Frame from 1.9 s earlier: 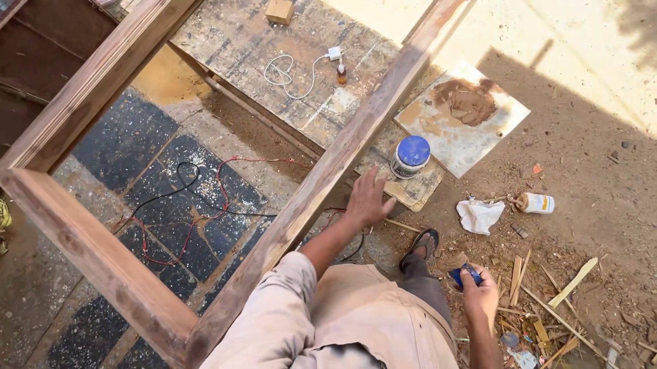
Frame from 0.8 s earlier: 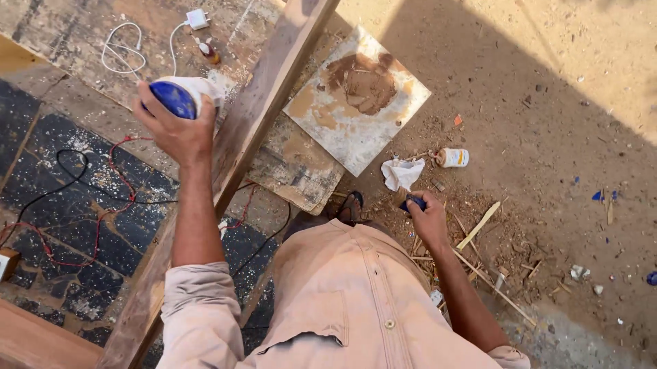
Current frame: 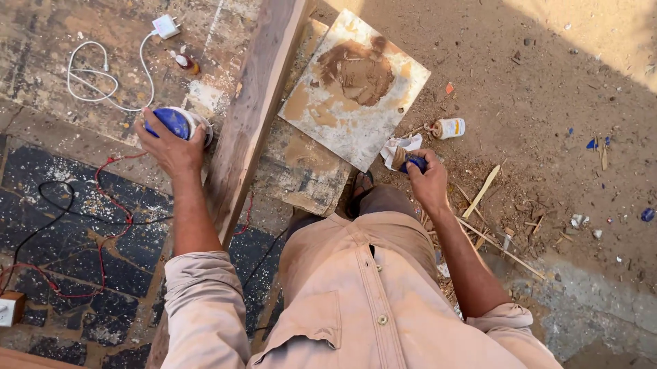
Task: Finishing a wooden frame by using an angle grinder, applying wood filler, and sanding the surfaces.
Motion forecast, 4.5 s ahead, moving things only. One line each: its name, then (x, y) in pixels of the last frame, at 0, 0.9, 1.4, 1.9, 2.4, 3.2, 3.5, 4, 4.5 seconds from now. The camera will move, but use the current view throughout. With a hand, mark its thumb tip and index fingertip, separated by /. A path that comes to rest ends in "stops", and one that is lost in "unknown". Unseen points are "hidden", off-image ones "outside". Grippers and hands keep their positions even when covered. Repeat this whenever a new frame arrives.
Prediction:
blue putty scraper: (409, 162) (375, 116) (360, 94) (437, 49) (533, 88) outside outside (628, 4) outside
left hand: (202, 128)/(141, 109) (359, 155)/(324, 127) (359, 158)/(325, 128) (353, 156)/(319, 126) (350, 163)/(331, 148) (399, 150)/(376, 150) (398, 188)/(377, 193) (412, 137)/(405, 130) outside
right hand: (409, 165)/(410, 156) (358, 99)/(345, 79) (366, 103)/(362, 104) (440, 43)/(429, 36) (540, 82)/(535, 69) outside outside outside outside

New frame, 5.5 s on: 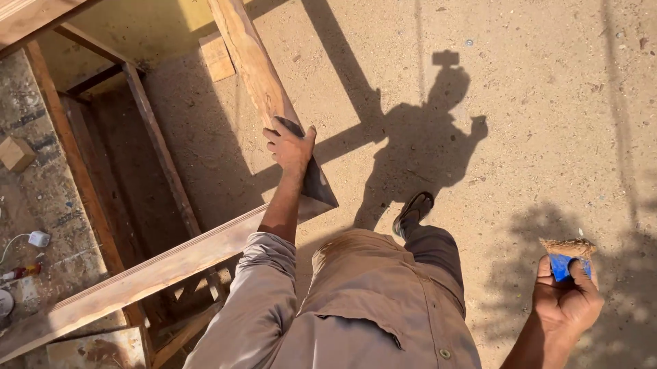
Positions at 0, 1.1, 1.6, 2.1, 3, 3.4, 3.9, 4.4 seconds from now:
blue putty scraper: (568, 261) outside outside outside outside outside outside outside
left hand: (311, 134)/(268, 121) outside/(220, 7) outside outside outside outside outside outside
right hand: (579, 264)/(584, 253) outside outside outside outside outside outside outside

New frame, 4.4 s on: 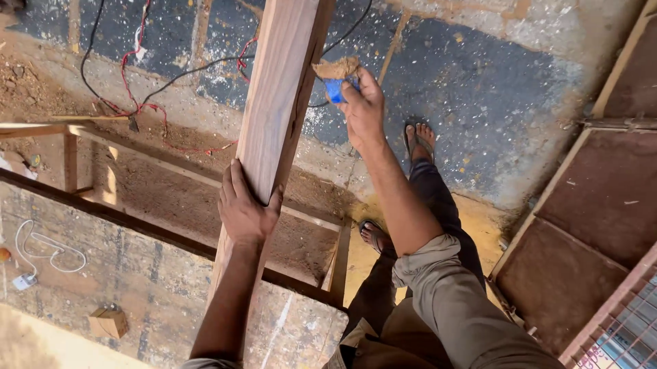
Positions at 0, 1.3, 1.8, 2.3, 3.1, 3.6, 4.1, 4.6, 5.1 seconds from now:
blue putty scraper: (338, 83) (294, 130) (297, 125) (298, 120) (315, 129) (292, 118) (308, 132) (288, 130) (304, 101)
right hand: (343, 86)/(343, 68) (298, 139)/(301, 124) (298, 134)/(303, 116) (298, 128)/(304, 110) (314, 139)/(314, 120) (298, 131)/(295, 111) (314, 148)/(308, 126) (295, 153)/(293, 121) (318, 110)/(305, 101)

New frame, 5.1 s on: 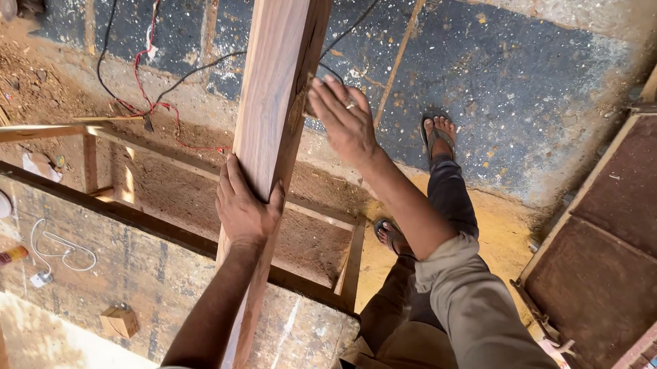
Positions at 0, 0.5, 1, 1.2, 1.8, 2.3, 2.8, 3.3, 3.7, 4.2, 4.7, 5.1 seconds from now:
blue putty scraper: (311, 94) (309, 108) (298, 111) (295, 134) (336, 123) (343, 94) (336, 44) (319, 48) (317, 50) (314, 46) (316, 60) (335, 17)
right hand: (326, 104)/(311, 94) (322, 120)/(310, 103) (314, 127)/(301, 106) (312, 151)/(299, 126) (338, 133)/(339, 105) (349, 99)/(347, 77) (337, 62)/(344, 36) (314, 73)/(323, 37) (324, 72)/(321, 37) (335, 53)/(320, 35) (326, 77)/(316, 52) (341, 42)/(337, 13)

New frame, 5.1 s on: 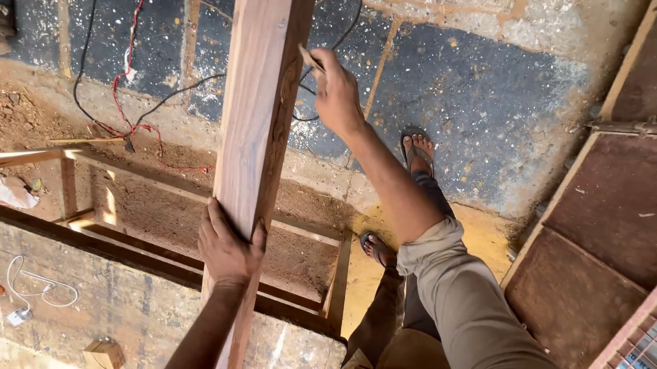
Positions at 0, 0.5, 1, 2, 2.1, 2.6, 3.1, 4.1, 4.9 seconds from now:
blue putty scraper: (310, 58) (290, 104) (287, 111) (306, 50) (304, 59) (296, 94) (288, 113) (302, 80) (315, 80)
right hand: (317, 81)/(312, 55) (306, 119)/(290, 99) (298, 122)/(288, 109) (316, 70)/(311, 36) (311, 76)/(302, 47) (307, 109)/(297, 88) (307, 131)/(292, 109) (311, 97)/(309, 73) (318, 108)/(306, 86)

